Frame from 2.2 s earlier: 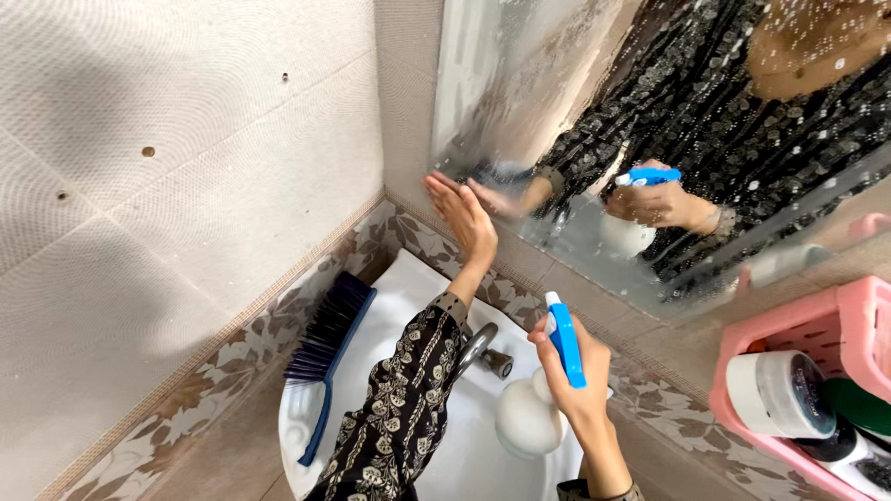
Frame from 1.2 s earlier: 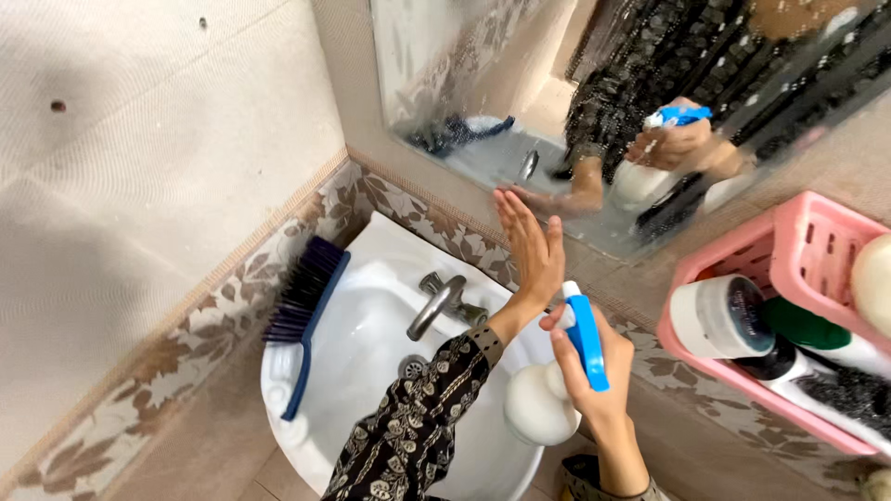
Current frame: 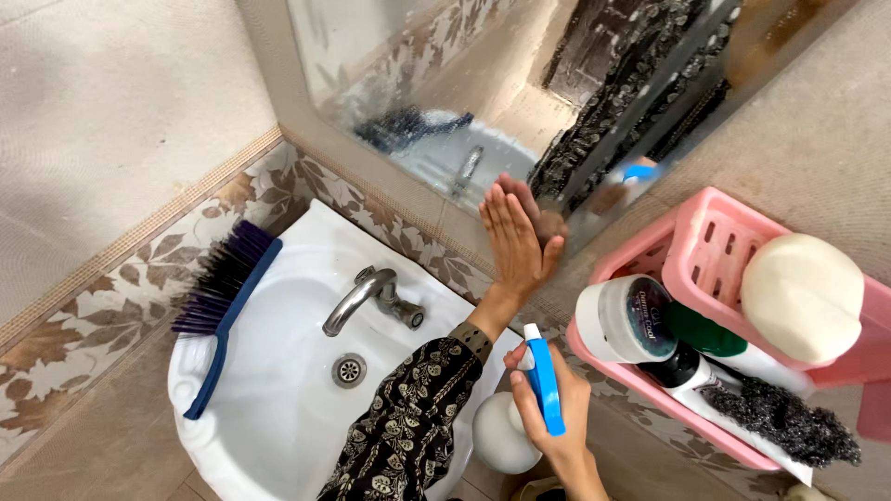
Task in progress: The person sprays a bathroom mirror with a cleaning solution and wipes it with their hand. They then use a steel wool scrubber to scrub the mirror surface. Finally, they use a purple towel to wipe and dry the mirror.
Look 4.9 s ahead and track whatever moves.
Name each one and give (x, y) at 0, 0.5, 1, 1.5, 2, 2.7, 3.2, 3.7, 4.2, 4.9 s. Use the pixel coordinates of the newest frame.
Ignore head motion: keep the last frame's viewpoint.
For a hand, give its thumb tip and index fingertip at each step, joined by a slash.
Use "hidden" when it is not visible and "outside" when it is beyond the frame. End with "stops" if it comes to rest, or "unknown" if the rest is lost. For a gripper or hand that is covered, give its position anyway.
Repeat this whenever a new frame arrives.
white spray bottle with blue trigger head: (517, 413) (529, 418) (529, 427) (489, 415) (498, 410) (498, 429) (533, 439) (624, 488) (573, 475) (357, 304)
dark steel wool scrubber: (785, 419) (785, 419) (785, 419) (785, 419) (785, 419) (785, 419) (785, 419) (785, 419) outside (479, 182)
left hand: (557, 237)/(508, 195) (586, 249)/(559, 202) (559, 271)/(557, 232) (484, 196)/(452, 138) (596, 156)/(642, 87) (538, 252)/(585, 234) (504, 402)/(535, 368) outside/(671, 451) (611, 497)/(604, 454) (392, 266)/(405, 242)
right hand: (519, 373)/(518, 355) (531, 379)/(530, 362) (531, 384)/(531, 368) (506, 358)/(502, 352) (535, 365)/(529, 347) (524, 391)/(526, 357) (527, 425)/(571, 372) (801, 476)/(873, 433) outside (473, 207)/(470, 187)

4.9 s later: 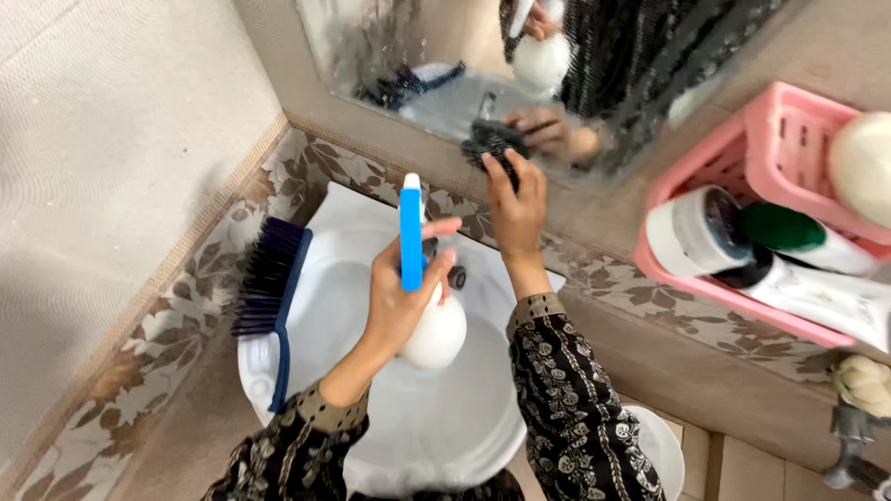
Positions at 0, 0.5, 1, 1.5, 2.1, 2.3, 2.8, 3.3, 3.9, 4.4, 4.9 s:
white spray bottle with blue trigger head: (425, 295) (396, 290) (363, 299) (315, 312) (395, 322) (446, 332) (498, 344) (510, 336) (498, 289) (472, 282) (450, 279)
dark steel wool scrubber: (496, 150) (469, 147) (423, 102) (333, 79) (562, 175) (527, 169) (575, 191) (565, 197) (563, 207) (546, 166) (488, 138)
left hand: (451, 255)/(455, 229) (418, 260)/(424, 239) (383, 270)/(393, 246) (336, 281)/(344, 253) (420, 289)/(426, 265) (473, 295)/(478, 275) (524, 305)/(525, 284) (539, 296)/(536, 274) (522, 243)/(517, 226) (495, 233)/(489, 217) (470, 227)/(469, 208)
right hand: (499, 178)/(496, 160) (478, 173)/(473, 151) (429, 136)/(418, 107) (354, 99)/(331, 72) (546, 190)/(558, 172) (534, 197)/(543, 179) (567, 210)/(585, 197) (566, 214)/(579, 199) (562, 215)/(576, 198) (535, 198)/(547, 181) (482, 167)/(483, 146)

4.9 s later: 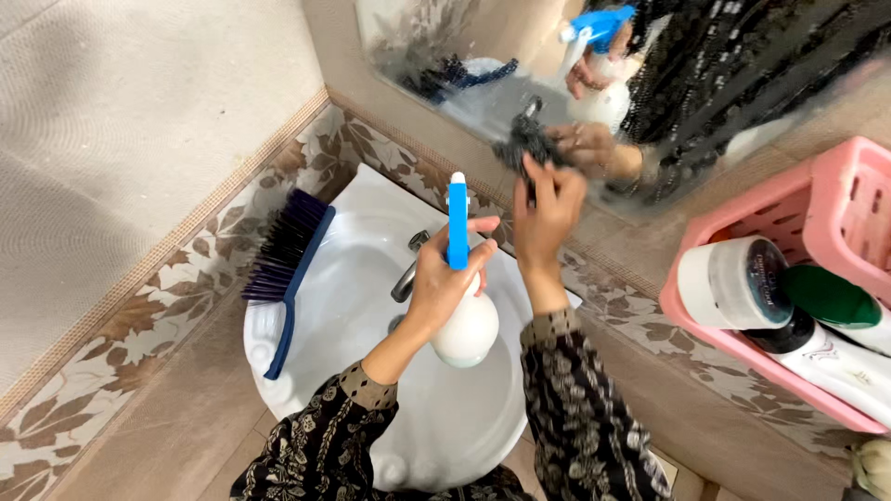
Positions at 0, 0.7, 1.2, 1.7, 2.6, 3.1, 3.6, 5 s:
white spray bottle with blue trigger head: (464, 295) (405, 304) (408, 295) (471, 309) outside outside outside outside
dark steel wool scrubber: (526, 154) (381, 84) (429, 105) (553, 188) (844, 401) outside (885, 364) (849, 369)
left hand: (494, 245)/(495, 224) (431, 253)/(441, 230) (433, 247)/(444, 226) (506, 261)/(515, 241) outside/(812, 498) outside outside outside
right hand: (515, 184)/(520, 162) (382, 100)/(375, 82) (428, 128)/(423, 104) (550, 211)/(560, 193) (874, 461)/outside outside outside outside

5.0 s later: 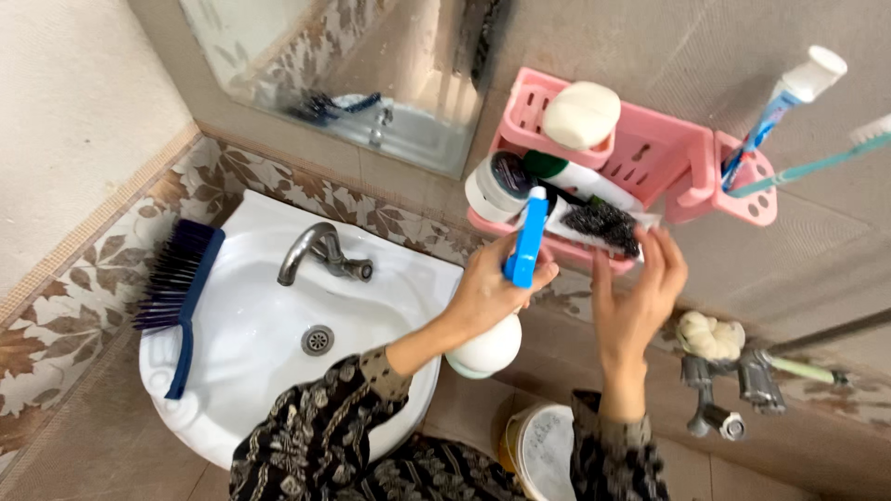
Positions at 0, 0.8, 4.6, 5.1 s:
white spray bottle with blue trigger head: (498, 306) (394, 288) (279, 73) (289, 107)
left hand: (557, 269)/(545, 264) (368, 200)/(371, 189) outside outside
right hand: (589, 259)/(634, 228) (417, 239)/(409, 233) outside (294, 34)/(301, 25)

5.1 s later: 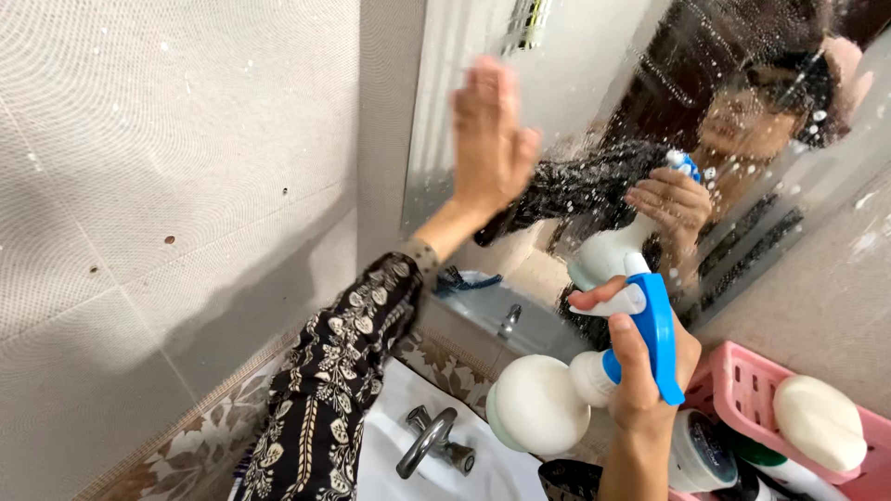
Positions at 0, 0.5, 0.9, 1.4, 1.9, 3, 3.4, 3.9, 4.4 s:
white spray bottle with blue trigger head: (582, 381) (618, 431) (618, 480) (590, 482) (559, 482) outside outside outside outside
left hand: (533, 125)/(496, 65) (650, 43)/(623, 61) (483, 151)/(438, 120) (571, 111)/(541, 54) (464, 248)/(430, 239) (612, 356)/(633, 335) (495, 272)/(456, 246) (618, 356)/(653, 353) (664, 332)/(714, 315)
right hand: (621, 321)/(603, 291) (666, 393)/(645, 374) (666, 449)/(649, 418) (617, 435)/(605, 400) (575, 430)/(566, 403) (602, 475)/(596, 440) (642, 496)/(635, 461) (610, 500)/(605, 472) (663, 499)/(649, 481)

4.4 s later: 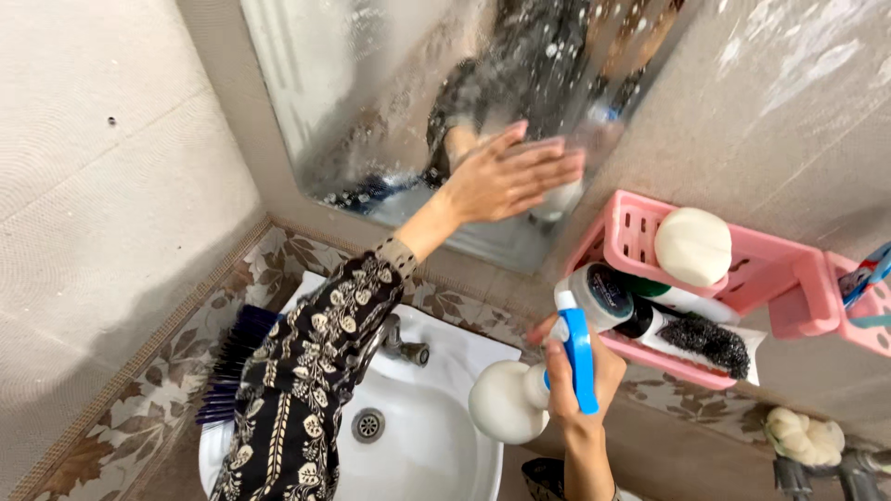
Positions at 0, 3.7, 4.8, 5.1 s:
white spray bottle with blue trigger head: (532, 387) (522, 356) (521, 430) (528, 436)
left hand: (554, 195)/(590, 165) outside (475, 204)/(457, 171) (450, 155)/(403, 130)
right hand: (555, 343)/(545, 332) (555, 307)/(546, 278) (548, 389)/(543, 347) (551, 401)/(545, 366)

